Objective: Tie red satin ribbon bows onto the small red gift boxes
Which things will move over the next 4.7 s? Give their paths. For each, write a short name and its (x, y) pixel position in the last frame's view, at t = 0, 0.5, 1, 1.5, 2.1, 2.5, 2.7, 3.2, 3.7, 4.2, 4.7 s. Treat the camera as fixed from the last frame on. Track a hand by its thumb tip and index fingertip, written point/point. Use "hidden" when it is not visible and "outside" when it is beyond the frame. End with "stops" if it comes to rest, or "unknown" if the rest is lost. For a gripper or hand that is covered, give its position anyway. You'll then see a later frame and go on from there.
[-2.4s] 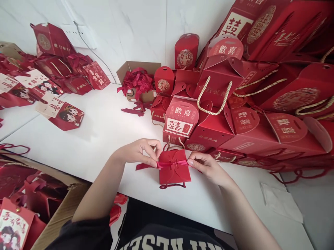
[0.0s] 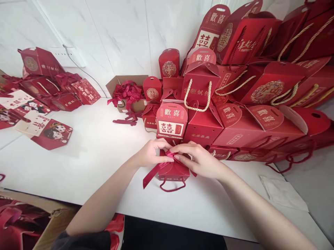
small red gift box with red cord handles: (173, 169) (174, 168) (175, 166) (176, 165) (176, 167) (176, 167) (176, 165) (176, 163) (172, 163) stops
left hand: (174, 162)/(174, 156) (175, 156)/(173, 153) (174, 154)/(170, 153) (177, 155)/(172, 153) (170, 154)/(177, 155) (172, 154)/(174, 155) (173, 157)/(168, 155) (167, 153)/(159, 158) (164, 154)/(169, 154) (161, 156)/(163, 155) (156, 155)/(167, 162)
right hand: (176, 156)/(167, 156) (179, 152)/(178, 153) (178, 154)/(176, 154) (184, 157)/(177, 160) (184, 157)/(179, 157) (180, 155)/(175, 156) (181, 154)/(178, 157) (186, 152)/(188, 158) (185, 152)/(188, 155) (185, 153)/(182, 152) (184, 155)/(185, 158)

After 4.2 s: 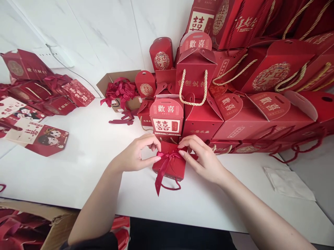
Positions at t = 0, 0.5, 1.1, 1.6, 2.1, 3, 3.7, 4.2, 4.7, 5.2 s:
red satin ribbon: (169, 156) (169, 156) (170, 155) (171, 155) (170, 154) (172, 163) (171, 162) (169, 159) (169, 160) (169, 157)
left hand: (158, 157)/(160, 155) (153, 155)/(164, 162) (152, 156)/(163, 158) (164, 150)/(160, 156) (171, 158)/(159, 157) (174, 172)/(159, 161) (171, 168)/(155, 160) (167, 167)/(152, 157) (167, 154)/(152, 157) (167, 149)/(151, 153)
right hand: (183, 152)/(180, 150) (182, 154)/(183, 157) (182, 153)/(183, 156) (180, 152)/(191, 159) (180, 152)/(193, 160) (180, 161)/(180, 161) (177, 159)/(182, 165) (180, 158)/(184, 164) (182, 152)/(191, 159) (181, 168)/(194, 181)

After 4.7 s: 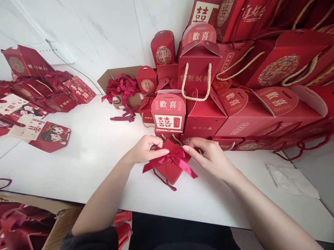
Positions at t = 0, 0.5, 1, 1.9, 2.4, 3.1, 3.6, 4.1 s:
left hand: (169, 150)/(153, 153) (168, 146)/(152, 150) (168, 146)/(152, 149) (173, 164)/(159, 156) (172, 166)/(157, 157) (168, 165)/(153, 153) (176, 155)/(153, 151) (175, 155)/(153, 149)
right hand: (184, 148)/(192, 156) (183, 164)/(195, 177) (189, 167)/(203, 176) (178, 159)/(185, 163) (181, 155)/(190, 159) (185, 152)/(190, 157) (185, 150)/(189, 158) (186, 143)/(191, 147)

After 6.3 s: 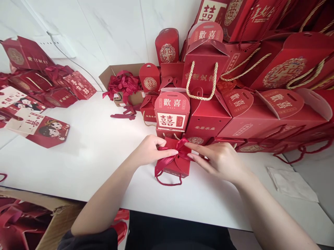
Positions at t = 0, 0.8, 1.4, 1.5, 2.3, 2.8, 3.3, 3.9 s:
left hand: (177, 151)/(155, 149) (180, 159)/(158, 151) (178, 162)/(162, 156) (177, 164)/(163, 157) (172, 170)/(164, 157) (172, 169)/(166, 156) stops
right hand: (191, 154)/(186, 144) (191, 151)/(186, 147) (194, 148)/(191, 147) (194, 147)/(192, 146) (193, 147)/(190, 150) (191, 146)/(200, 157) stops

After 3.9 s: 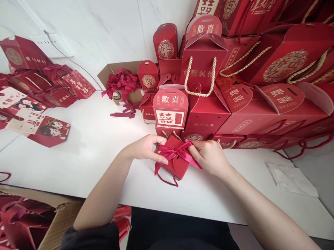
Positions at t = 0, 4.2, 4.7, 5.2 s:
small red gift box with red cord handles: (176, 158) (52, 101) stops
red satin ribbon: (176, 152) (49, 91) stops
small red gift box with gold rope handles: (203, 61) (200, 58) (226, 1) (155, 155)
left hand: (170, 164)/(163, 155) (201, 46)/(199, 38) (217, 51)/outside (141, 173)/(160, 127)

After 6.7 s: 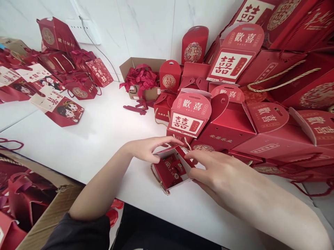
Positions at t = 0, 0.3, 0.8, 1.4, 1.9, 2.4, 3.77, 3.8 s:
red satin ribbon: hidden hidden hidden (125, 85) (113, 50) (225, 119) (269, 197) (270, 199)
left hand: (157, 160)/(185, 146) (162, 154)/(183, 144) (167, 152)/(170, 152) (133, 95)/(133, 92) (106, 57)/(105, 49) (222, 135)/(240, 109) (172, 166)/(172, 170) (172, 160)/(171, 164)
right hand: (200, 174)/(191, 183) (198, 178)/(188, 186) (186, 157)/(183, 160) (202, 161)/(209, 167) (206, 157)/(210, 163) (236, 117)/(226, 113) unknown

